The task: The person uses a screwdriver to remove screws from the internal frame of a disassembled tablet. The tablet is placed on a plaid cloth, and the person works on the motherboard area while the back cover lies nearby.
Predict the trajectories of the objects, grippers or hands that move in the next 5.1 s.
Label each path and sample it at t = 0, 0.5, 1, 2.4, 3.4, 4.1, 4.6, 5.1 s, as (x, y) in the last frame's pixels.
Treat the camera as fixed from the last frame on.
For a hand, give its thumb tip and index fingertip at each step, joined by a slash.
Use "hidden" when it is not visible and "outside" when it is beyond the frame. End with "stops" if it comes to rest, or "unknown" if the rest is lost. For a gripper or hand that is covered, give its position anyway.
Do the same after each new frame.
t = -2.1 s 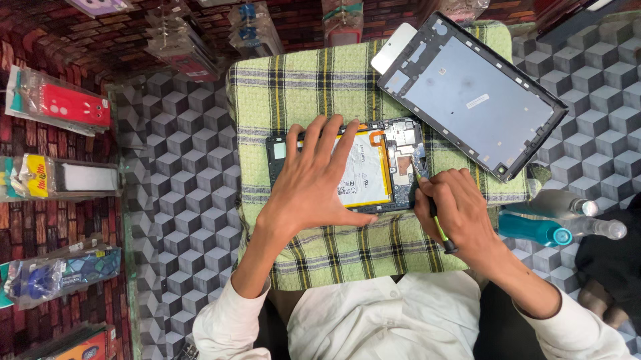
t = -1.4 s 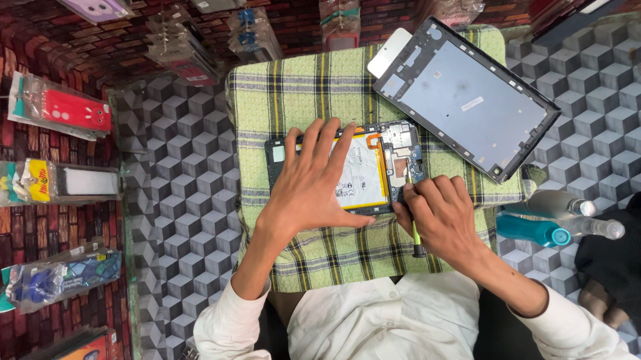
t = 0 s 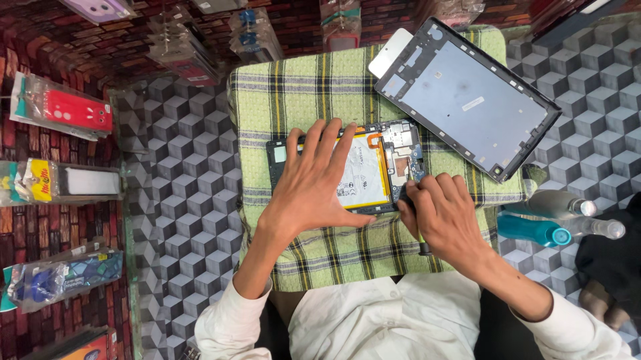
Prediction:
green and black screwdriver: (418, 220) (409, 216) (449, 200) (443, 205) (468, 200) (458, 198) (465, 189) (462, 193)
right hand: (400, 199)/(408, 186) (394, 205)/(404, 187) (428, 187)/(427, 177) (424, 184)/(423, 170) (450, 176)/(438, 171) (435, 181)/(428, 169) (440, 173)/(431, 164) (437, 181)/(427, 168)

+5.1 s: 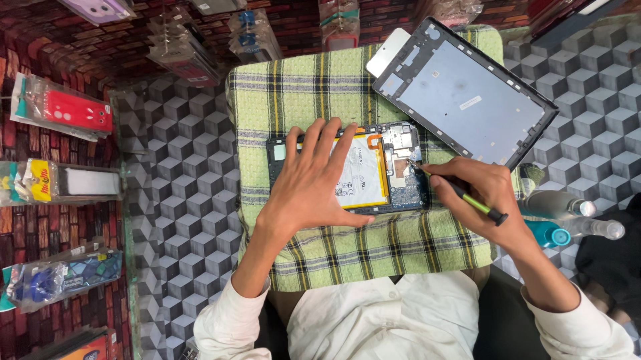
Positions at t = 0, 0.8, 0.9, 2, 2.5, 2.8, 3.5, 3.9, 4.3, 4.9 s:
green and black screwdriver: (461, 193) (461, 176) (458, 174) (429, 205) (447, 196) (453, 190) (453, 182) (448, 183) (437, 180) (400, 210)
right hand: (436, 181)/(427, 168) (436, 166)/(430, 161) (435, 163)/(429, 159) (411, 182)/(417, 182) (419, 181)/(426, 169) (430, 190)/(427, 165) (440, 169)/(430, 164) (431, 170)/(424, 165) (418, 172)/(423, 172) (398, 201)/(398, 182)

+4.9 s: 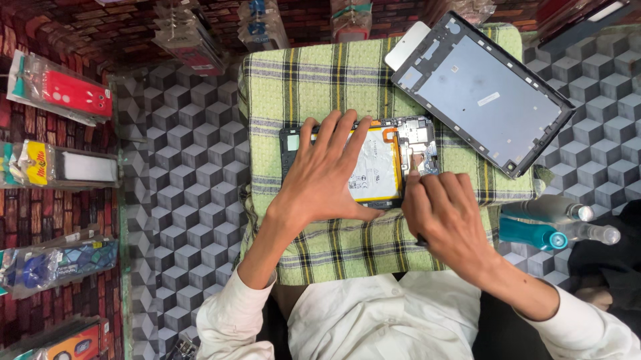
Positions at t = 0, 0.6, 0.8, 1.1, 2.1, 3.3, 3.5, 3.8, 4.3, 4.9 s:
green and black screwdriver: (416, 205) (474, 218) (475, 219) (473, 222) (436, 237) (481, 208) stops
right hand: (413, 196)/(415, 176) (463, 204)/(458, 202) (462, 204)/(457, 202) (461, 207)/(458, 205) (430, 219)/(430, 214) (455, 196)/(459, 200) (457, 195)/(457, 198) (456, 197)/(455, 198) (460, 198)/(459, 198) (458, 197)/(461, 199)

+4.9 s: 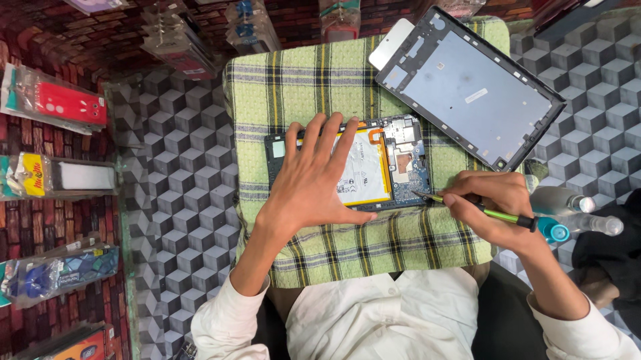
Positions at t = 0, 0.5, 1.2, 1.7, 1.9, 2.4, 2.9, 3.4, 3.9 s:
green and black screwdriver: (476, 208) (473, 208) (468, 203) (466, 208) (465, 209) (465, 209) (463, 208) (465, 208) (470, 208)
right hand: (449, 197)/(452, 199) (447, 200)/(448, 196) (438, 196)/(437, 193) (437, 204)/(437, 200) (437, 204)/(435, 201) (436, 206)/(432, 201) (434, 205)/(430, 198) (438, 204)/(436, 200) (442, 204)/(445, 202)

